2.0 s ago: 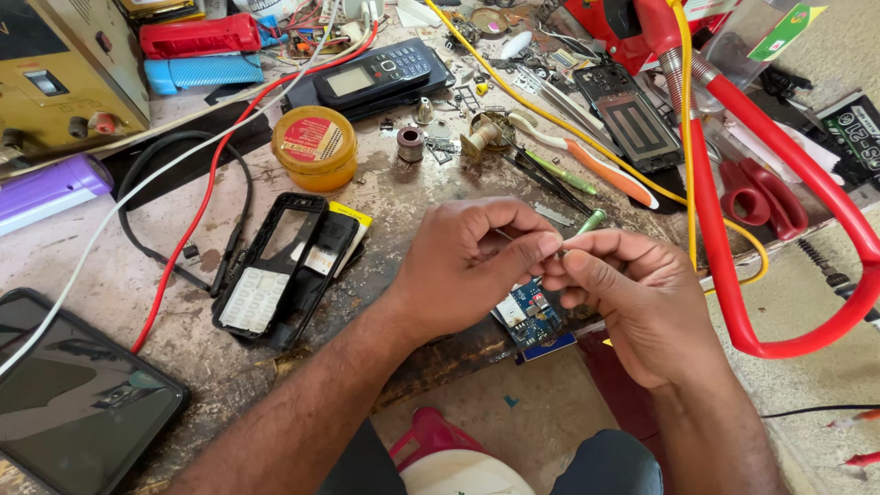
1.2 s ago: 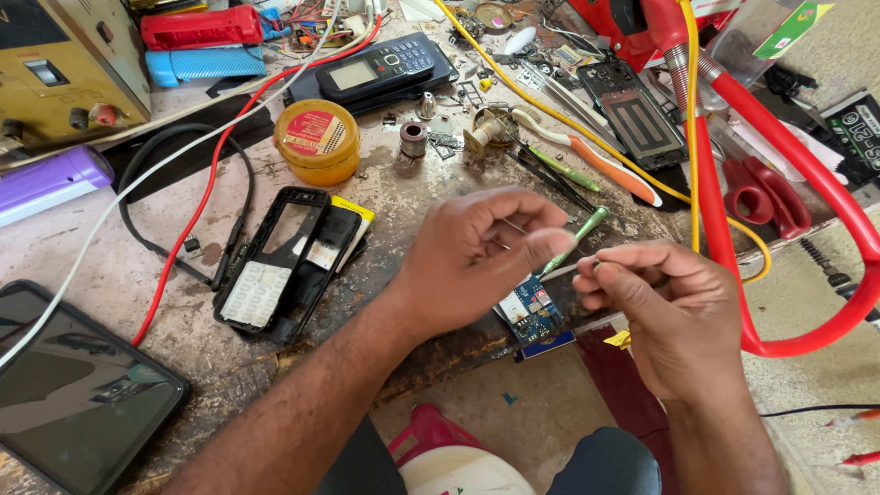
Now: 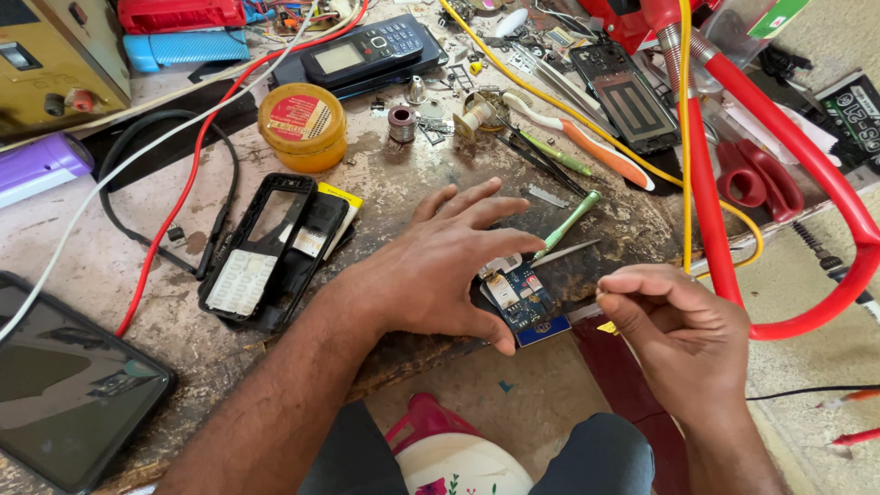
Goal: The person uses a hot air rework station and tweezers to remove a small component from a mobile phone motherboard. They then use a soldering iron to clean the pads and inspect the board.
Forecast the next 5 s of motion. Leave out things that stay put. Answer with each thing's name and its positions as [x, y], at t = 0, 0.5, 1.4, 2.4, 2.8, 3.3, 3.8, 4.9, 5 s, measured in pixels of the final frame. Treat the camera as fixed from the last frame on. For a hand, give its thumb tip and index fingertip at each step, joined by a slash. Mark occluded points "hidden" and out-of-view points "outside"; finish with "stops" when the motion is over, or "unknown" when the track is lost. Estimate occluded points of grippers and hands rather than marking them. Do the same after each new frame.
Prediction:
cream wire spool: [470, 120] [470, 120] [470, 120] [470, 120] [470, 120] [470, 120] hidden [448, 61] [432, 104]
tiny metal component: [600, 289] [533, 323] [532, 324] [530, 319] hidden hidden hidden hidden hidden
left hand: [501, 364]/[537, 243] [512, 359]/[532, 215] [508, 360]/[527, 209] [504, 362]/[524, 209] [514, 367]/[525, 204] [233, 75]/[286, 91] [207, 70]/[255, 73] [122, 86]/[218, 68] [125, 85]/[218, 64]
right hand: [608, 301]/[614, 281] [545, 335]/[542, 312] [545, 336]/[540, 310] [542, 340]/[536, 305] [557, 339]/[559, 296] [506, 144]/[503, 130] [383, 139]/[369, 115] [448, 90]/[445, 27] [443, 124]/[428, 78]

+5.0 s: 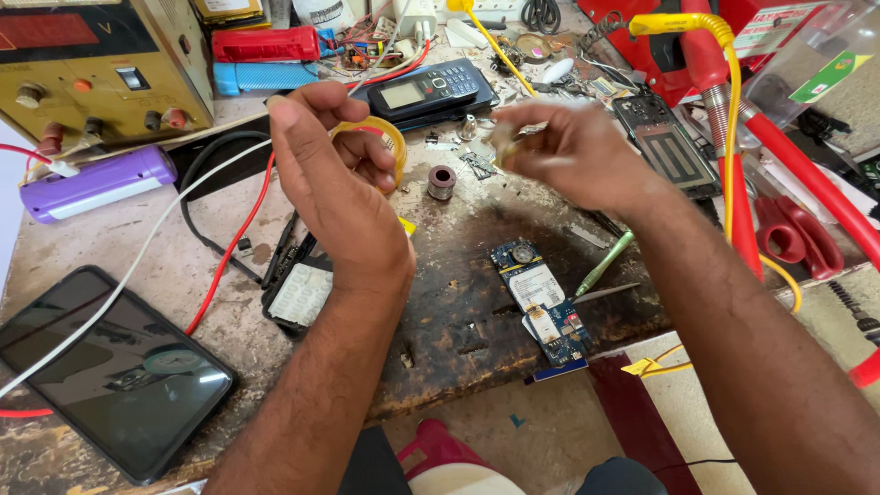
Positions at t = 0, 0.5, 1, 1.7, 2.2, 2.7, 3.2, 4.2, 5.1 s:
black metal tweezers: [593, 206] [593, 206] [593, 206] [576, 186] [602, 158] [581, 205] [534, 204] [529, 216] [531, 217]
cream wire spool: [502, 143] [497, 185] stops
green screwdriver with black cap: [609, 201] [609, 201] [609, 201] [609, 201] [609, 201] [576, 224] [593, 236] stops
left hand: [276, 115]/[340, 101] [145, 113]/[230, 87] [236, 94]/[313, 92] [313, 96]/[378, 109] [456, 111]/[455, 114] [536, 221]/[535, 196] [529, 228]/[502, 225] [530, 268]/[501, 236] [531, 271]/[502, 234]
right hand: [510, 162]/[498, 119] [497, 182]/[497, 180] [588, 156]/[587, 149] [586, 196]/[593, 185] [600, 165]/[607, 155] [579, 219]/[594, 184] [625, 250]/[622, 231] [597, 306]/[580, 279] [605, 205]/[603, 189]

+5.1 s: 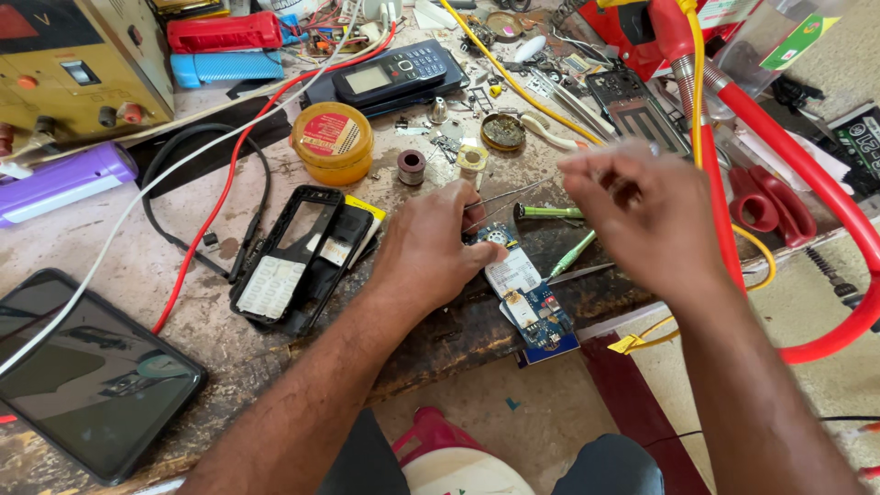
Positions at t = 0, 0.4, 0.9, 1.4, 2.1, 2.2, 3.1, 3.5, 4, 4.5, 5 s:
maroon solder wire spool: [410, 166] [407, 166] [521, 90] [511, 255] stops
left hand: [501, 253]/[471, 218] [510, 250]/[468, 217] [489, 228]/[462, 219] [486, 230]/[465, 216] [486, 231]/[465, 215] [485, 231]/[466, 215] stops
right hand: [569, 181]/[567, 165] [417, 167]/[425, 142] [526, 99]/[548, 76] [504, 275]/[521, 252] [506, 279]/[513, 247] [505, 279]/[510, 244] [582, 253]/[578, 228] [592, 293]/[585, 276] [571, 353]/[564, 319] [562, 358]/[554, 322] [563, 357]/[555, 325]

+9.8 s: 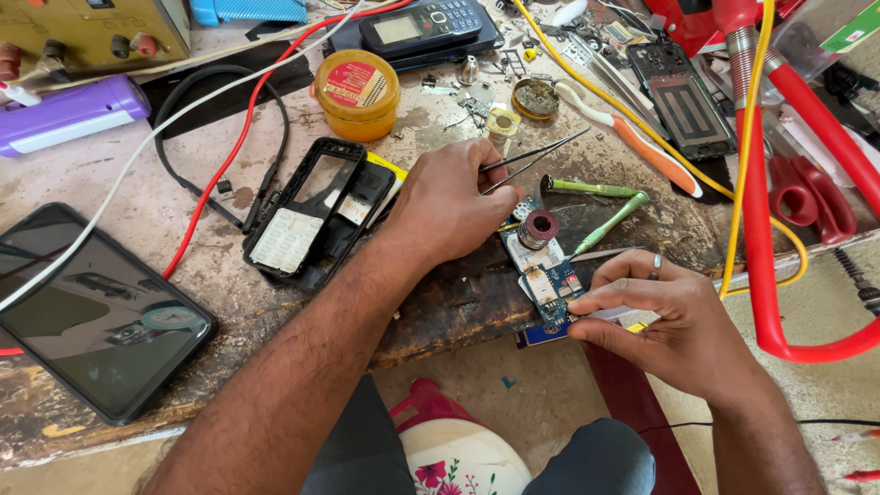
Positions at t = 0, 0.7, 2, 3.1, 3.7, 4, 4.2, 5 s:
black metal tweezers: [527, 158] [513, 90] [562, 55] [734, 186] [754, 241] [757, 260] [765, 269] [722, 265]
hot air gun with red hose: [737, 18] [737, 18] outside [609, 377] [593, 384] [583, 387] [580, 385] [563, 376]
left hand: [519, 192]/[490, 181] [513, 130]/[487, 144] [528, 101]/[517, 112] [678, 229]/[681, 233] [692, 278]/[694, 276] [701, 296]/[695, 289] [697, 301]/[691, 283] [693, 291]/[729, 254]
right hand: [580, 336]/[575, 304] [679, 258]/[691, 237] outside [560, 376]/[599, 344] [539, 370]/[576, 355] [526, 373]/[562, 355] [524, 372]/[562, 356] [509, 368]/[547, 334]

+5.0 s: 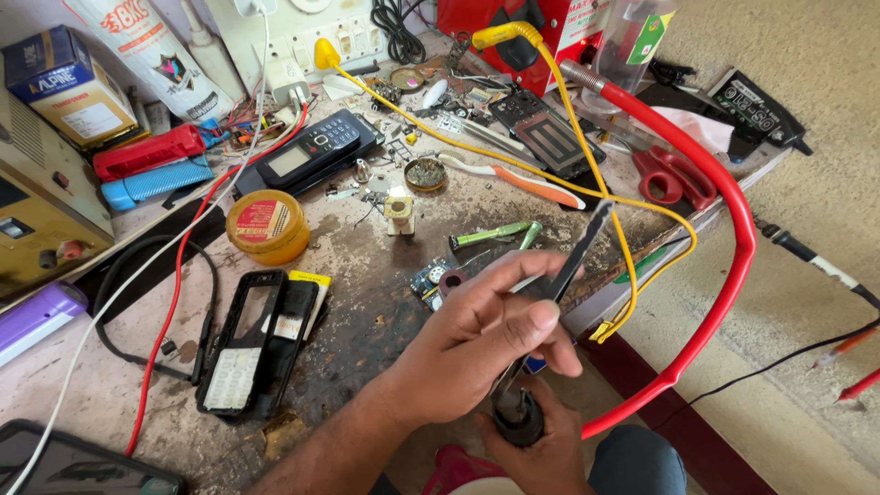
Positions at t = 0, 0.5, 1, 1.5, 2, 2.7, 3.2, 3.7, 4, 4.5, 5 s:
black metal tweezers: [561, 285] [528, 311] [495, 280] [502, 278] [513, 282] [500, 254] [470, 245] [590, 342] [584, 340] [579, 338] [471, 225]
hot air gun with red hose: [517, 415] [515, 419] [526, 416] [520, 406] [524, 400] [528, 405] [544, 399] [528, 416] [523, 411] [520, 413] [522, 405]
left hand: [542, 316]/[570, 272] [500, 305]/[570, 293] [517, 292]/[537, 230] [523, 291]/[559, 256] [522, 298]/[565, 252] [509, 261]/[539, 249] [448, 254]/[504, 194] [538, 412]/[601, 254] [497, 378]/[590, 262] [493, 376]/[587, 261] [490, 251]/[519, 230]
right hand: [482, 423]/[505, 377] [479, 428]/[500, 385] [496, 418]/[518, 378] [483, 413]/[512, 389] [483, 410]/[512, 379] [490, 419]/[518, 379] [501, 414]/[527, 374] [487, 428]/[512, 392] [489, 428]/[513, 397] [495, 434]/[509, 399] [489, 407]/[512, 389]

